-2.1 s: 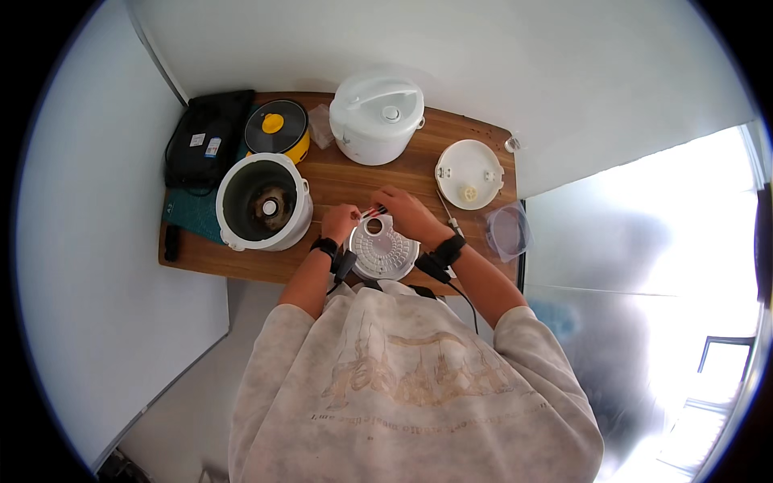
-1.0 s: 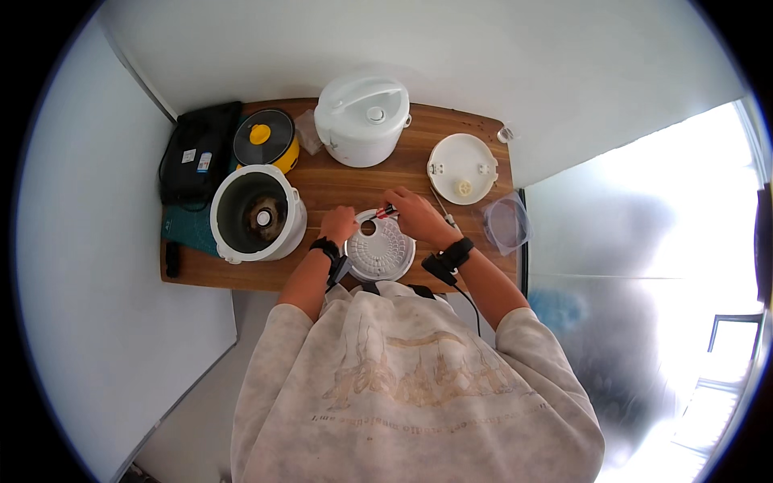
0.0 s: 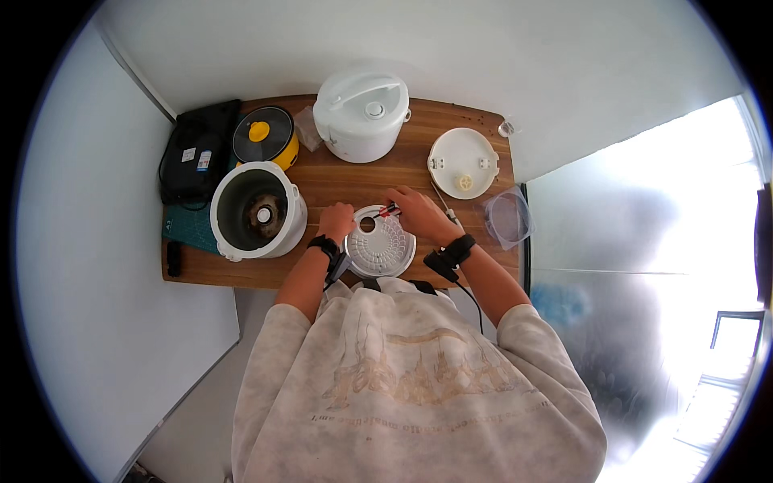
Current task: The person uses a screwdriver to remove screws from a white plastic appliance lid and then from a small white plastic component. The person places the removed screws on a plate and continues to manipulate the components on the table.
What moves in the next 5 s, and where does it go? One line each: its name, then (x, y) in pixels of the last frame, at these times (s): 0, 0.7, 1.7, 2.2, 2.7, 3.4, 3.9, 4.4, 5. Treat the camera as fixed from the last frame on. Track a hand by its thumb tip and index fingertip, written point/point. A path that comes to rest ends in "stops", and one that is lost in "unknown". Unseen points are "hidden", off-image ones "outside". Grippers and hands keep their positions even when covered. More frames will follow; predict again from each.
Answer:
red-handled screwdriver: (385, 213) (385, 212) (386, 212) (390, 212) (397, 216) (369, 204) stops
left hand: (351, 222)/(347, 220) (350, 215)/(346, 216) (362, 254)/(359, 252) (346, 255)/(333, 265) (351, 249)/(341, 253) (352, 229)/(350, 222) stops
right hand: (402, 214)/(391, 202) (405, 213)/(390, 201) (406, 214)/(390, 200) (408, 215)/(395, 199) (413, 219)/(407, 203) (371, 198)/(391, 186) unknown

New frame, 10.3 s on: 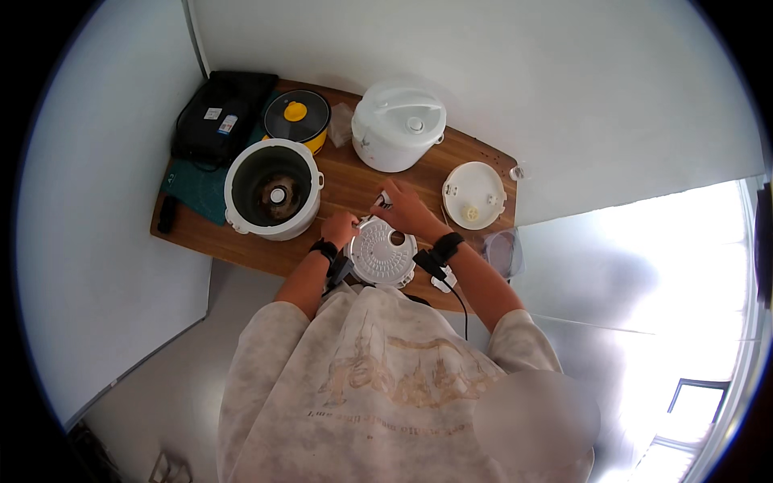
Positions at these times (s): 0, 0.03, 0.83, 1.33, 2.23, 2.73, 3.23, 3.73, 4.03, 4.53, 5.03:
red-handled screwdriver: (378, 206) (378, 207) (384, 210) (382, 209) (381, 207) (383, 209) (380, 210) (383, 210) (383, 212) (397, 214) (433, 228)
right hand: (379, 204)/(383, 190) (380, 204)/(384, 190) (387, 208)/(390, 188) (382, 207)/(385, 188) (381, 204)/(391, 189) (385, 212)/(390, 192) (386, 210)/(388, 191) (391, 214)/(392, 200) (392, 218)/(390, 205) (407, 215)/(411, 203) (451, 228)/(453, 235)

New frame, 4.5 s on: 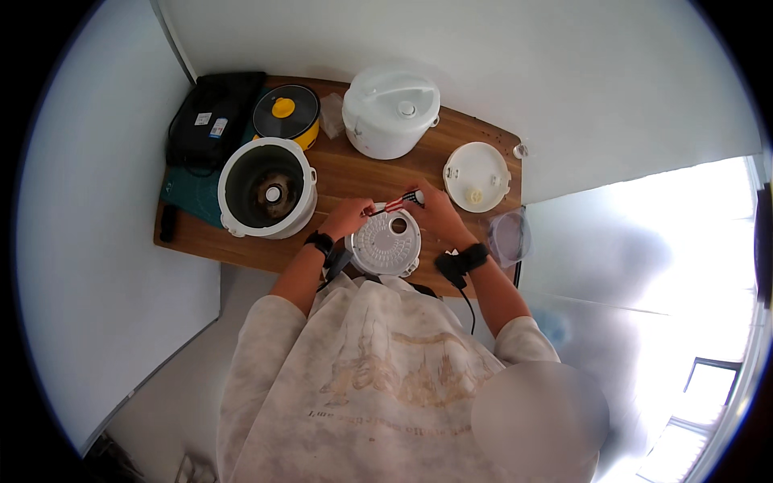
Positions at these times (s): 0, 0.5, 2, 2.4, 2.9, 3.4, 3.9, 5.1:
red-handled screwdriver: (393, 205) (433, 216) (448, 211) (448, 211) (448, 211) (448, 211) (448, 211) (452, 222)
left hand: (367, 218)/(371, 211) (367, 233)/(365, 229) (341, 250)/(333, 247) (342, 247)/(333, 246) (344, 242)/(336, 244) (343, 242)/(339, 243) (341, 238)/(340, 236) (344, 235)/(336, 231)
right hand: (406, 204)/(409, 191) (454, 214)/(457, 221) (427, 249)/(435, 230) (418, 233)/(424, 222) (413, 230)/(413, 224) (410, 226)/(410, 228) (411, 225)/(415, 228) (432, 240)/(437, 237)

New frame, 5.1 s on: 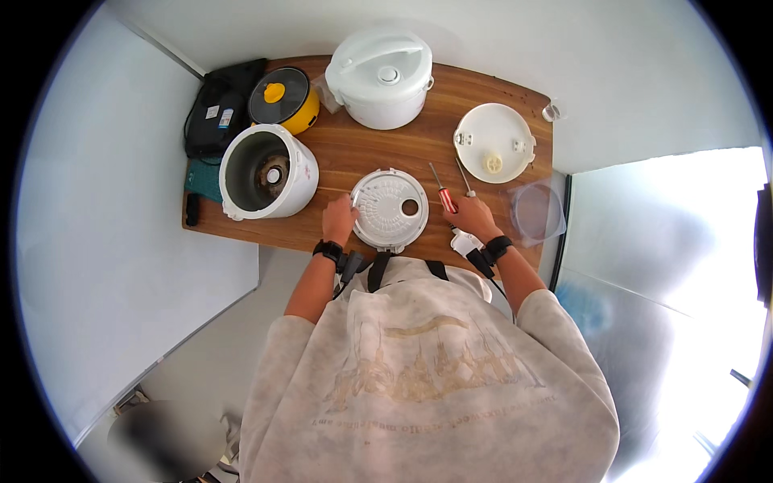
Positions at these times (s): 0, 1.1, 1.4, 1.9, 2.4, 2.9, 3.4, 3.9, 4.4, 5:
round white inner lid with metal plate: (389, 210) (405, 220) stops
red-handled screwdriver: (444, 197) (396, 182) (387, 182) (384, 179) (383, 182) (370, 185) (364, 191) (376, 188) (377, 190) (391, 189)
left hand: (357, 210)/(349, 206) (375, 202)/(379, 190) stops
right hand: (448, 214)/(456, 211) (406, 178)/(420, 170) (401, 174)/(414, 167) (395, 172)/(409, 162) (398, 172)/(409, 162) (378, 178)/(393, 166) (374, 180)/(378, 156) (377, 181)/(383, 156) (370, 177)/(377, 156) (381, 171)/(385, 153)

